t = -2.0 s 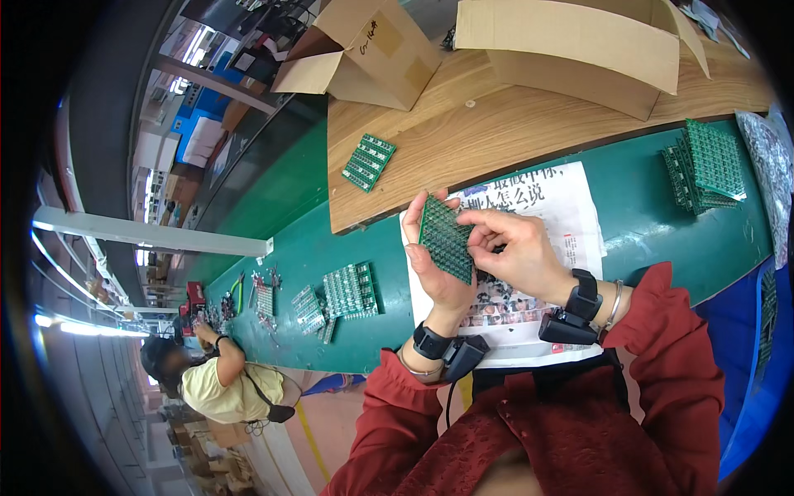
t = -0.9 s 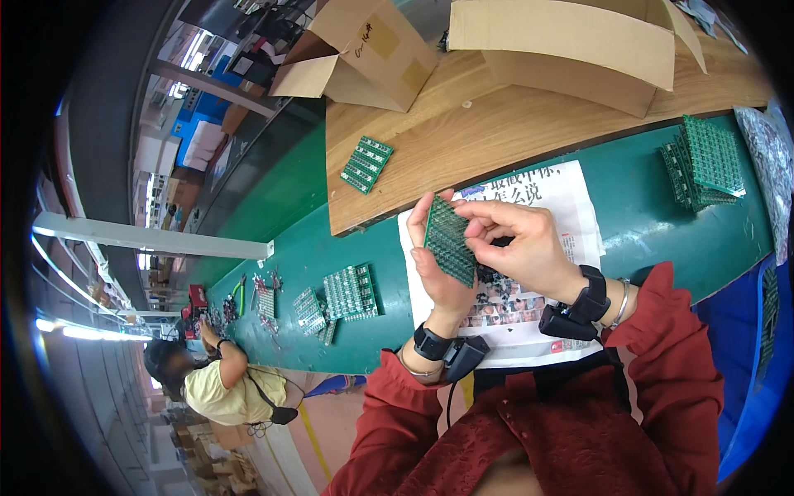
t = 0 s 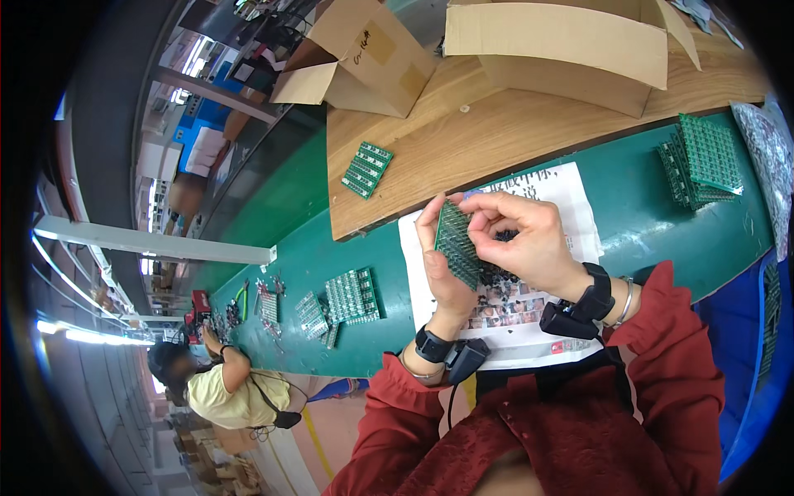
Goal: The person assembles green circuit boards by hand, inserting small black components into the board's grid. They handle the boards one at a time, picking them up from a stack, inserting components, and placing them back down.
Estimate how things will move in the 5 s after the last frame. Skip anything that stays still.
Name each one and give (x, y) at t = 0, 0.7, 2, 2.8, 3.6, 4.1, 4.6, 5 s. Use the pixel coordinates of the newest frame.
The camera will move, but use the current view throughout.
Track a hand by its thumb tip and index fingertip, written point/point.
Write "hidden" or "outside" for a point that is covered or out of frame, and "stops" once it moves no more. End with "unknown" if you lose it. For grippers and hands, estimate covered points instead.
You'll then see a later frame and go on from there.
green circuit board: (455, 243) (454, 240) (456, 246) (451, 239) (438, 237) stops
left hand: (422, 254)/(437, 198) (408, 248)/(441, 196) (417, 260)/(443, 194) (404, 247)/(443, 194) (380, 247)/(420, 195) (382, 246)/(426, 194) (379, 248)/(417, 196) (387, 242)/(418, 188)
right hand: (478, 235)/(462, 200) (474, 237)/(461, 206) (467, 244)/(451, 212) (469, 247)/(451, 209) (474, 247)/(457, 216) (472, 256)/(452, 228) (471, 257)/(451, 225) (475, 254)/(459, 230)

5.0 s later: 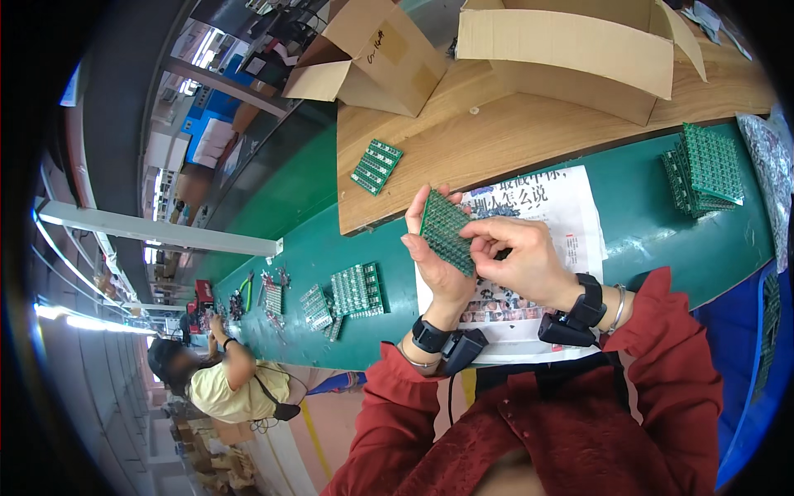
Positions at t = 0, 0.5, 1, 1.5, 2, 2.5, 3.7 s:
green circuit board: (447, 232) (454, 231) (453, 233) (459, 232) (460, 230) (464, 232) (472, 246)
left hand: (395, 240)/(426, 188) (406, 240)/(437, 190) (406, 244)/(434, 187) (422, 243)/(447, 186) (417, 240)/(442, 188) (432, 249)/(453, 188) (441, 244)/(460, 185)
right hand: (480, 254)/(465, 230) (478, 252)/(462, 216) (479, 245)/(462, 212) (478, 246)/(462, 218) (483, 235)/(466, 203) (480, 240)/(466, 214) (479, 238)/(460, 208)

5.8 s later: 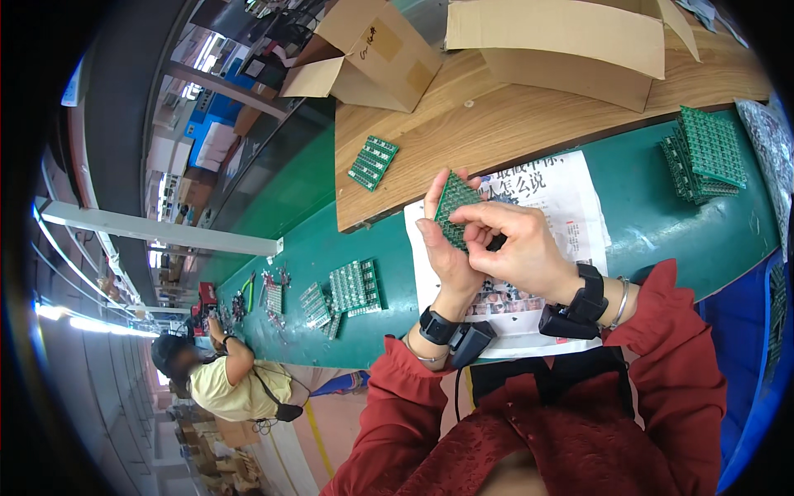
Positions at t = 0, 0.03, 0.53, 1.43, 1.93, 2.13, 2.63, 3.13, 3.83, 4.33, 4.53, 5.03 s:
green circuit board: (455, 210) (455, 209) (451, 213) (440, 217) (441, 218) (449, 218) (449, 219) (453, 220) (458, 213) (471, 208) (465, 206) (469, 223)
left hand: (403, 226)/(445, 172) (403, 225)/(444, 172) (394, 222)/(437, 171) (378, 224)/(422, 175) (386, 220)/(423, 177) (395, 222)/(431, 178) (401, 222)/(428, 177) (415, 225)/(431, 176) (458, 252)/(440, 174) (516, 220)/(453, 170) (498, 208)/(446, 167) (438, 215)/(462, 163)
right hand: (474, 243)/(456, 217) (475, 243)/(457, 217) (479, 242)/(459, 218) (482, 242)/(464, 216) (478, 251)/(463, 224) (474, 243)/(459, 205) (478, 240)/(461, 205) (478, 236)/(464, 198) (480, 236)/(462, 186) (512, 230)/(488, 185) (514, 217)/(494, 171) (481, 234)/(458, 192)

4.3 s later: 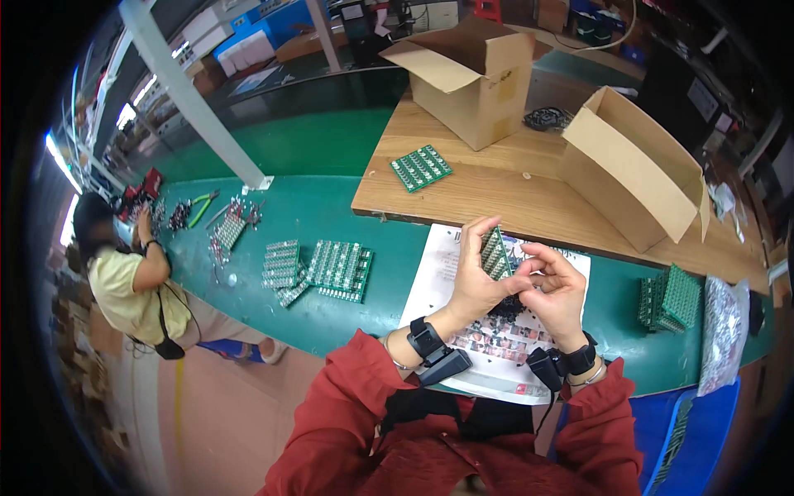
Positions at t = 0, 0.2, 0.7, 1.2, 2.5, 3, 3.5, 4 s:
green circuit board: (496, 255) (491, 251) (496, 266) (506, 248) (601, 289) (612, 308) (610, 308) (673, 310)
left hand: (531, 282)/(494, 218) (523, 267)/(491, 212) (486, 248)/(504, 217) (459, 227)/(479, 213) (446, 271)/(447, 252) (303, 288)/(272, 222) (310, 300)/(293, 234) (301, 296)/(281, 232)
right hand: (519, 288)/(522, 246) (525, 279)/(528, 238) (501, 279)/(510, 240) (508, 266)/(520, 232) (591, 312)/(613, 271) (603, 328)/(631, 289) (603, 331)/(630, 290) (650, 334)/(697, 296)

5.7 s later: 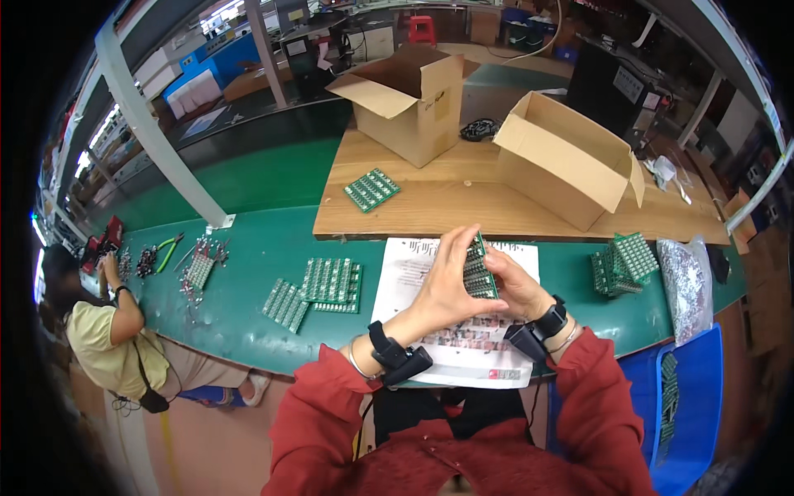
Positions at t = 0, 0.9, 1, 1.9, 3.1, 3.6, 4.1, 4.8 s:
green circuit board: (479, 269) (486, 271) (484, 269) (493, 261) (500, 260) (498, 259) (498, 260) (491, 266)
left hand: (501, 306)/(473, 225) (465, 251)/(460, 250) (464, 251)/(459, 246) (466, 254)/(463, 246) (472, 265)/(465, 264) (480, 270)/(470, 265) (476, 270)/(469, 266) (474, 267)/(471, 261)
right hand: (484, 257)/(462, 236) (484, 252)/(464, 261) (490, 248)/(468, 259) (506, 236)/(473, 242) (517, 231)/(480, 233) (514, 231)/(481, 233) (512, 234)/(479, 232) (499, 243)/(473, 235)

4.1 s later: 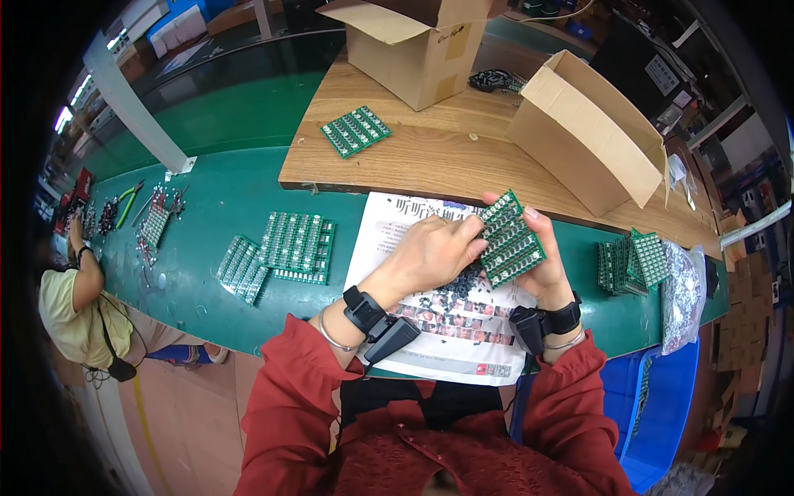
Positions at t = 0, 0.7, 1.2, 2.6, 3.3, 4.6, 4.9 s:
left hand: (476, 242)/(469, 238) (476, 240)/(473, 232) (475, 239)/(472, 234) (486, 249)/(477, 243) (487, 256)/(483, 244) (483, 252)/(478, 240) (485, 263)/(479, 256)
right hand: (529, 208)/(486, 198) (512, 217)/(477, 200) (504, 222)/(475, 202) (506, 216)/(478, 200) (517, 211)/(484, 198) (540, 201)/(496, 193) (535, 199)/(493, 189)

